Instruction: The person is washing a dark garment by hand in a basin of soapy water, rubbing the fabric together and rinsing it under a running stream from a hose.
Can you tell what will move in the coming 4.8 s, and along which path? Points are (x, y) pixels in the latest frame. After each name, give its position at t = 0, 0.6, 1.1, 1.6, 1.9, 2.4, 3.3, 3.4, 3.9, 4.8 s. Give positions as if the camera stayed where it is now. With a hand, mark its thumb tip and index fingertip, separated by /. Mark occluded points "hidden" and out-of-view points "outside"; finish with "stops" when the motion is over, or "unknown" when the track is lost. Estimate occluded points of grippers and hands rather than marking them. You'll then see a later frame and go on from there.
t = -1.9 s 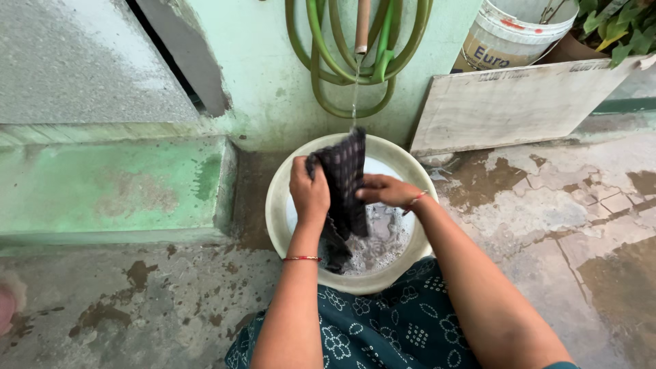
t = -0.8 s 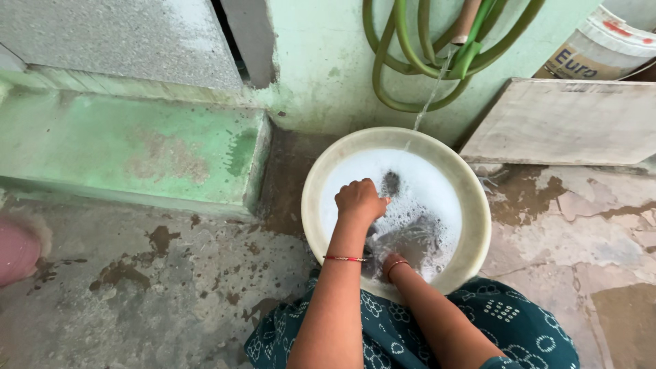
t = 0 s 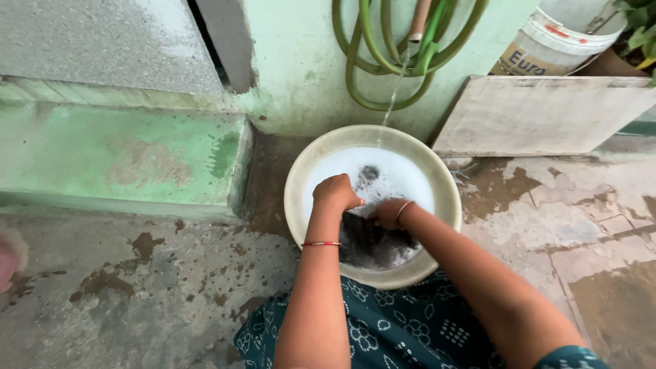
dark checked garment: (367, 238) (414, 199) (424, 209) (400, 206) (391, 207) (397, 182) (393, 234) (378, 215) (369, 215) (383, 229)
left hand: (364, 204)/(344, 190) (358, 157)/(366, 156) (417, 215)/(402, 195) (379, 162)/(375, 163) (388, 161)/(382, 160) (373, 155)/(368, 148) (393, 171)/(389, 161) (418, 182)/(407, 170) (406, 184)/(395, 170) (372, 160)/(368, 150)
right hand: (379, 226)/(370, 222) (449, 156)/(437, 154) (429, 157)/(428, 153) (413, 181)/(417, 172) (416, 221)/(417, 213) (419, 153)/(419, 156) (402, 172)/(390, 173) (421, 153)/(411, 158) (409, 158)/(399, 160) (387, 172)/(373, 171)

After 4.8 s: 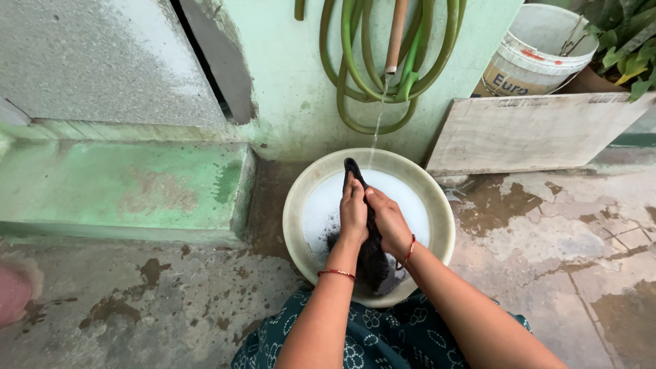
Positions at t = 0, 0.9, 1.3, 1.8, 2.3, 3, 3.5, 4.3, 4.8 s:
dark checked garment: (372, 246) (394, 241) (387, 244) (374, 244) (372, 245) (385, 234) (388, 234) (381, 216) (361, 217)
left hand: (358, 180)/(356, 171) (392, 199)/(391, 191) (387, 193)/(381, 182) (362, 181)/(358, 171) (362, 181)/(358, 172) (358, 179)/(361, 170) (385, 204)/(372, 195) (365, 190)/(347, 180) (361, 179)/(360, 171)
right hand: (372, 191)/(360, 190) (405, 172)/(394, 172) (395, 178)/(384, 177) (374, 190)/(362, 190) (373, 189)/(360, 189) (378, 192)/(371, 197) (385, 189)/(386, 181) (395, 179)/(408, 177) (371, 192)/(370, 174)

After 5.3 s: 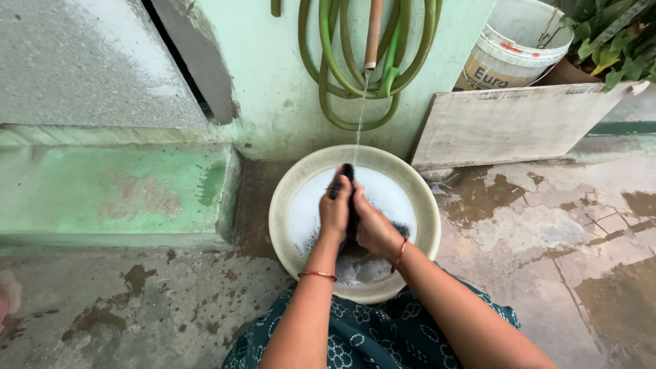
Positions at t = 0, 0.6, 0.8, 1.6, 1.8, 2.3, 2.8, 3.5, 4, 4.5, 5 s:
dark checked garment: (352, 210) (364, 196) (367, 226) (358, 218) (371, 226) (375, 232) (378, 226) (367, 230) (386, 216) (374, 234) (350, 217)
left hand: (345, 178)/(348, 171) (365, 189)/(367, 186) (362, 186)/(366, 186) (350, 185)/(354, 183) (369, 190)/(370, 189) (374, 195)/(376, 192) (377, 196)/(378, 197) (362, 182)/(364, 184) (378, 193)/(367, 182) (366, 208)/(362, 192) (331, 170)/(334, 177)
right hand: (362, 190)/(350, 176) (375, 175)/(369, 161) (374, 173)/(365, 162) (365, 183)/(347, 179) (379, 169)/(370, 159) (383, 170)/(374, 159) (386, 168)/(377, 157) (373, 177)/(361, 165) (394, 160)/(388, 158) (361, 206)/(366, 189) (372, 219)/(376, 211)

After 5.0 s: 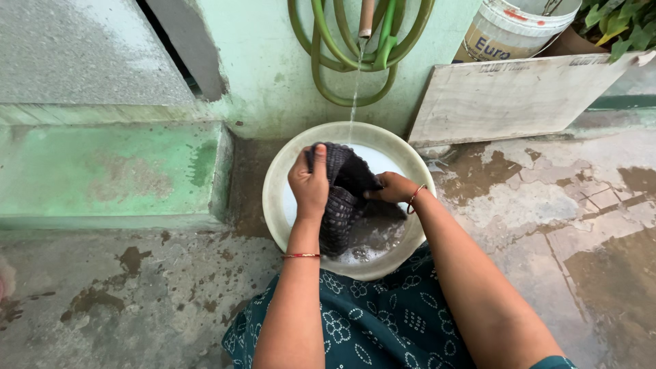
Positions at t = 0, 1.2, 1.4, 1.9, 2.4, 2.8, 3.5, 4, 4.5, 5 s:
dark checked garment: (343, 195) (347, 190) (356, 219) (354, 212) (359, 216) (374, 213) (358, 201) (373, 209) (354, 195) (368, 189)
left hand: (322, 146)/(326, 153) (374, 171)/(361, 154) (339, 155)/(338, 155) (333, 152)/(348, 154) (337, 153)/(352, 159) (369, 171)/(376, 168) (321, 152)/(334, 152) (370, 173)/(354, 162) (342, 153)/(333, 148) (347, 156)/(333, 158)
right hand: (366, 197)/(370, 189) (376, 145)/(371, 132) (353, 166)/(342, 157) (357, 172)/(342, 161) (360, 169)/(344, 161) (379, 149)/(362, 144) (371, 159)/(356, 160) (372, 157)/(365, 154) (378, 216)/(385, 204) (370, 157)/(372, 154)

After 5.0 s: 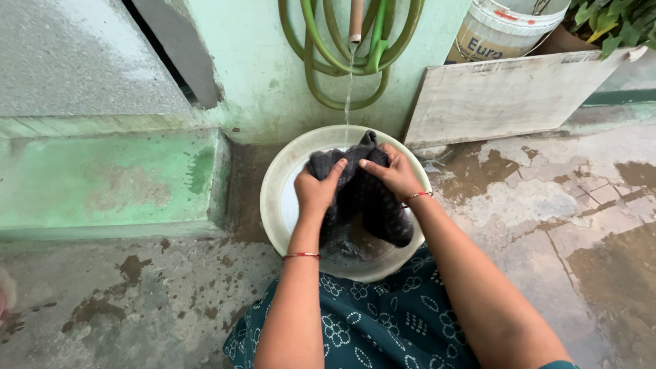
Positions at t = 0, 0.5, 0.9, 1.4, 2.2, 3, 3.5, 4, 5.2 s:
dark checked garment: (364, 193) (361, 214) (356, 218) (355, 214) (375, 211) (352, 210) (366, 213) (360, 216) (337, 205)
left hand: (342, 161)/(328, 162) (358, 166)/(359, 169) (333, 159)/(344, 161) (334, 160)/(344, 164) (372, 174)/(373, 189) (331, 159)/(344, 167) (367, 176)/(327, 153) (349, 184)/(349, 180) (327, 158)/(328, 152)
right hand: (365, 161)/(367, 158) (363, 155)/(360, 159) (341, 188)/(344, 169) (346, 176)/(345, 176) (373, 146)/(370, 151) (347, 174)/(342, 176) (357, 167)/(357, 165) (354, 189)/(361, 177) (351, 168)/(354, 146)

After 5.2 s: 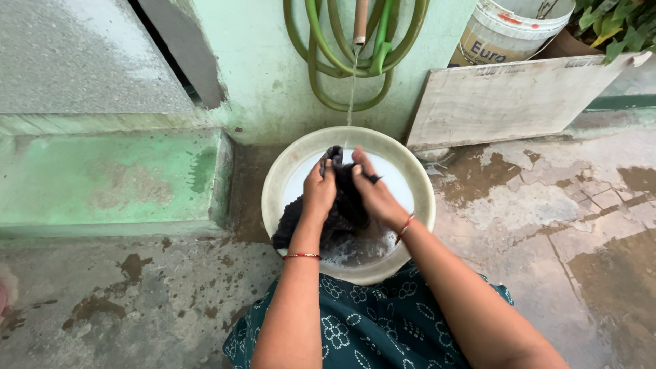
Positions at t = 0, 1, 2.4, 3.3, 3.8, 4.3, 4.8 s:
dark checked garment: (341, 207) (334, 224) (344, 218) (364, 210) (358, 220) (373, 231) hidden
left hand: (332, 160)/(333, 154) (368, 181)/(369, 177) (332, 161)/(350, 165) (348, 187)/(327, 175) (335, 177)/(309, 162) (341, 177)/(315, 159) (345, 177)/(319, 159)
right hand: (355, 171)/(358, 148) (383, 148)/(364, 143) (355, 174)/(339, 165) (381, 156)/(369, 156) (335, 248)/(330, 233) (346, 268)/(339, 247) (339, 266)/(335, 257)

